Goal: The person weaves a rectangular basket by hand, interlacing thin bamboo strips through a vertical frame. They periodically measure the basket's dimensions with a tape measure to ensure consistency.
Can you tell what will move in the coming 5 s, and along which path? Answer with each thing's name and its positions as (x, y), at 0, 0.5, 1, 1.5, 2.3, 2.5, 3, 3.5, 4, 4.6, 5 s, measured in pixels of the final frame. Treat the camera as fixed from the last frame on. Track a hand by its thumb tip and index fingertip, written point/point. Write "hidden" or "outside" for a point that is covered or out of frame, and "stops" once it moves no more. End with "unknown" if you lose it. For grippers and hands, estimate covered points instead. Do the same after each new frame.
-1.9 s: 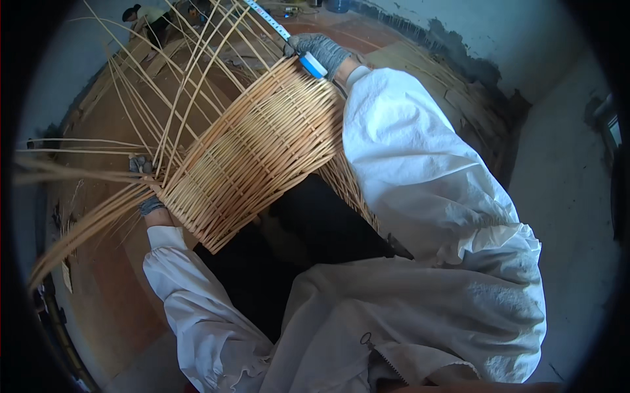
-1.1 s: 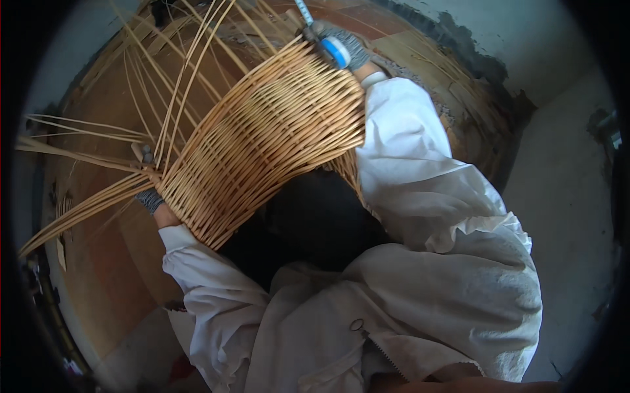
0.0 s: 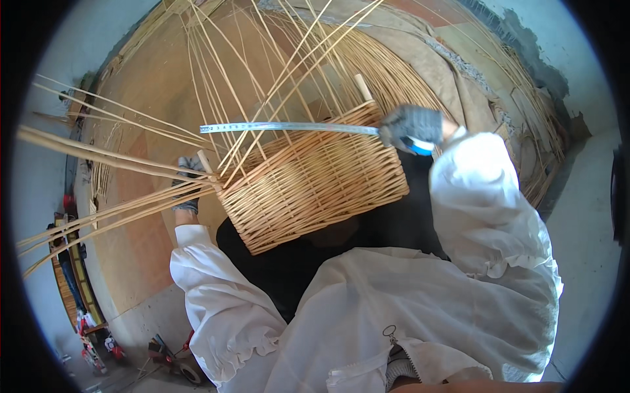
rectangular woven basket: (313, 177) (312, 180) (313, 185) (317, 170) (297, 187) (298, 188) (294, 191) (289, 188) (305, 174) (308, 179) (318, 176)
blue and white tape measure: (419, 146) (377, 90) (402, 83) (450, 158) hidden hidden hidden hidden hidden hidden hidden
left hand: (185, 157)/(198, 161) (186, 164)/(194, 163) (189, 190)/(195, 186) (214, 193)/(225, 182) (248, 180)/(234, 173) (248, 173)/(242, 166) (262, 172)/(253, 163) (242, 196)/(229, 193) (269, 163)/(264, 166) (258, 153)/(243, 149) (304, 140)/(298, 142)
right hand: (381, 135)/(387, 144) (344, 89)/(351, 91) (376, 75)/(382, 74) (436, 143)/(437, 141) (285, 165)/(277, 153) (286, 162)/(284, 153) (235, 100)/(234, 89) (271, 140)/(269, 142) (301, 123)/(302, 122) (326, 119)/(321, 119) (307, 92)/(305, 84)

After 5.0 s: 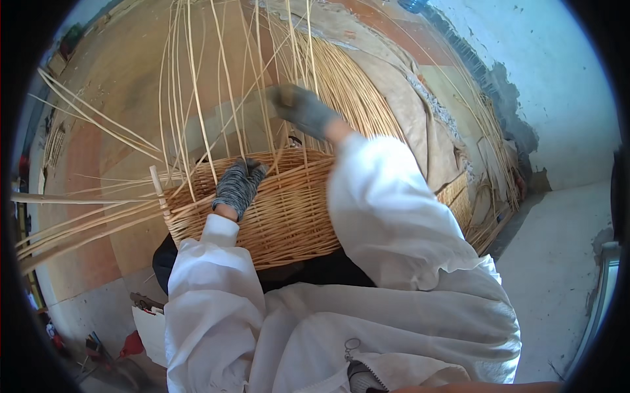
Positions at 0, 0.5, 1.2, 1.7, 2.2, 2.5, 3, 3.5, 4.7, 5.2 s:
rectangular woven basket: (271, 208) (272, 209) (253, 215) (217, 223) (229, 223) (255, 212) (235, 214) (245, 218) (281, 201) (260, 210)
left hand: (264, 167)/(256, 166) (258, 160)/(246, 143) (300, 194)/(284, 166) (189, 198)/(179, 186) (188, 202)/(175, 194) (191, 192)/(185, 181) (191, 188)/(187, 191) (217, 180)/(212, 165) (288, 155)/(277, 158) (198, 207)/(189, 204)
right hand: (281, 115)/(280, 105) (349, 133)/(338, 117) (370, 148)/(367, 149) (152, 193)/(153, 186) (204, 202)/(198, 199) (272, 169)/(267, 166) (214, 113)/(218, 108) (286, 146)/(289, 153) (313, 98)/(312, 92) (332, 167)/(338, 167)

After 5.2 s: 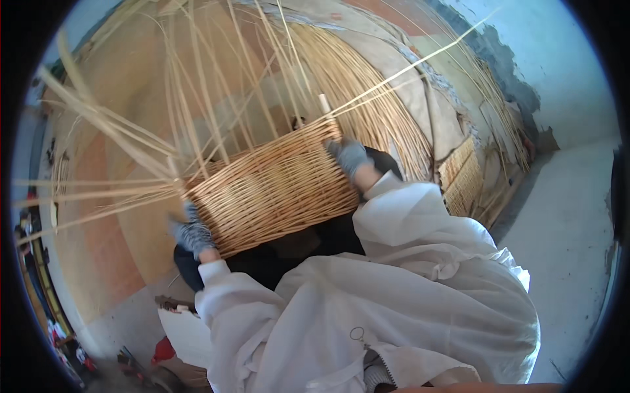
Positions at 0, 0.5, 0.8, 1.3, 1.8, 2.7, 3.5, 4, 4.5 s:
rectangular woven basket: (273, 187) (251, 203) (254, 200) (267, 194) (262, 193) (267, 174) (276, 185) (292, 178) (277, 177)
left hand: (213, 192)/(204, 191) (208, 197)/(196, 185) (219, 185)/(210, 168) (211, 193)/(204, 182) (227, 174)/(223, 178) (231, 112)/(225, 101) (268, 149)/(262, 154) (309, 126)/(294, 118) (333, 160)/(312, 135)
right hand: (338, 137)/(344, 137) (261, 163)/(266, 142) (207, 169)/(209, 170) (251, 139)/(246, 141) (256, 129)/(256, 125) (294, 111)/(291, 116) (300, 80)/(301, 70) (361, 94)/(364, 95) (377, 125)/(372, 130)

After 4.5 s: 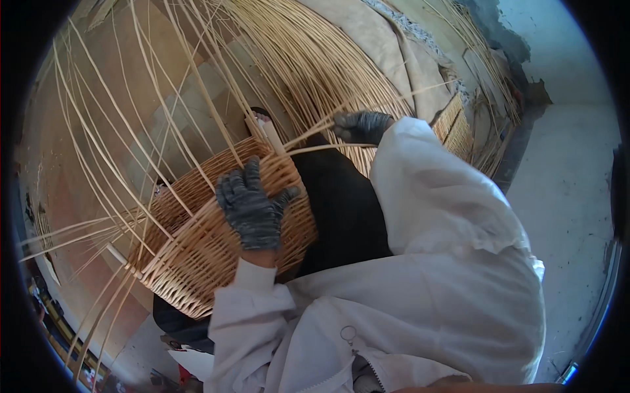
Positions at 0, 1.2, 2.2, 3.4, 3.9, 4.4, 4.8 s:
left hand: (287, 186)/(250, 160) (225, 166)/(230, 163) (167, 274)/(154, 270) (159, 234)/(157, 227) (157, 296)/(142, 288) (163, 223)/(141, 205) (223, 216)/(189, 200)
right hand: (340, 111)/(334, 116) (261, 141)/(262, 131) (273, 106)/(284, 94) (113, 161)/(109, 145) (202, 154)/(201, 154) (202, 148)/(201, 158) (195, 112)/(190, 82)

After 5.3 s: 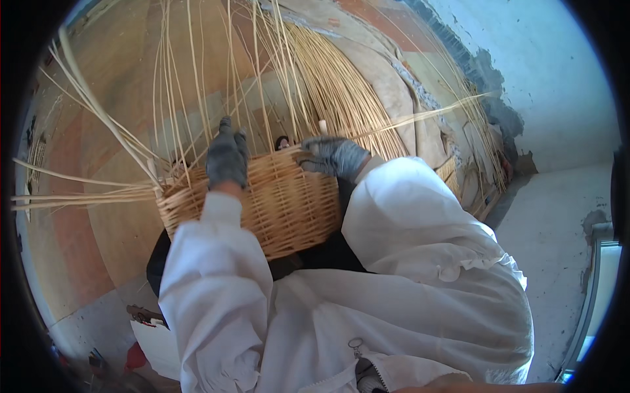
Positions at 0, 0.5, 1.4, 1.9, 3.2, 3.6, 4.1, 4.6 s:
rectangular woven basket: (264, 201) (268, 200) (251, 212) (248, 209) (237, 213) (245, 210) (253, 205) (262, 201)
left hand: (246, 130)/(237, 129) (258, 149)/(244, 142) (314, 159)/(296, 135) (277, 179)/(261, 156) (190, 194)/(171, 188) (179, 202)/(165, 198) (211, 166)/(205, 170) (210, 140)/(201, 120)
right hand: (315, 145)/(308, 143) (331, 116)/(322, 120) (313, 68)/(320, 64) (376, 124)/(371, 129) (225, 106)/(227, 110) (265, 128)/(262, 138) (225, 89)/(226, 78) (304, 116)/(297, 117)

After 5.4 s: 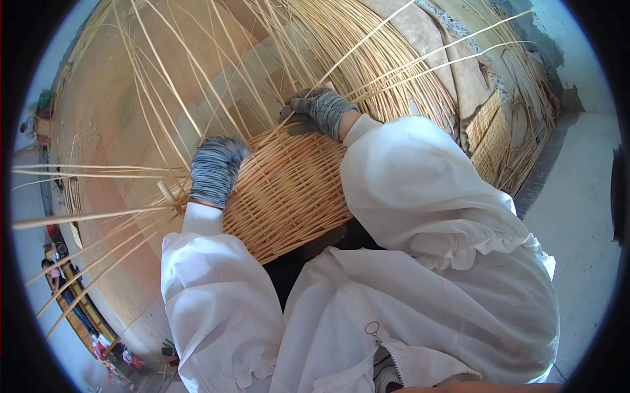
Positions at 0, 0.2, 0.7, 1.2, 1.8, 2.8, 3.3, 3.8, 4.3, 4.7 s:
rectangular woven basket: (278, 192) (282, 191) (280, 181) (282, 182) (278, 181) (299, 173) (268, 179) (281, 189) (256, 198) (256, 210)
left hand: (240, 157)/(236, 149) (249, 152)/(264, 153) (265, 144)/(257, 142) (252, 147)/(237, 143) (263, 129)/(255, 144) (304, 90)/(297, 72) (355, 124)/(321, 102) (212, 232)/(212, 223) (211, 183)/(192, 177) (209, 191)/(193, 184)
right hand: (294, 97)/(284, 104) (296, 97)/(288, 101) (294, 100)/(287, 104) (302, 101)/(295, 98) (255, 73)/(250, 66) (359, 75)/(356, 71) (353, 68)/(366, 65) (335, 101)/(356, 91) (223, 162)/(221, 151) (161, 215)/(160, 207)

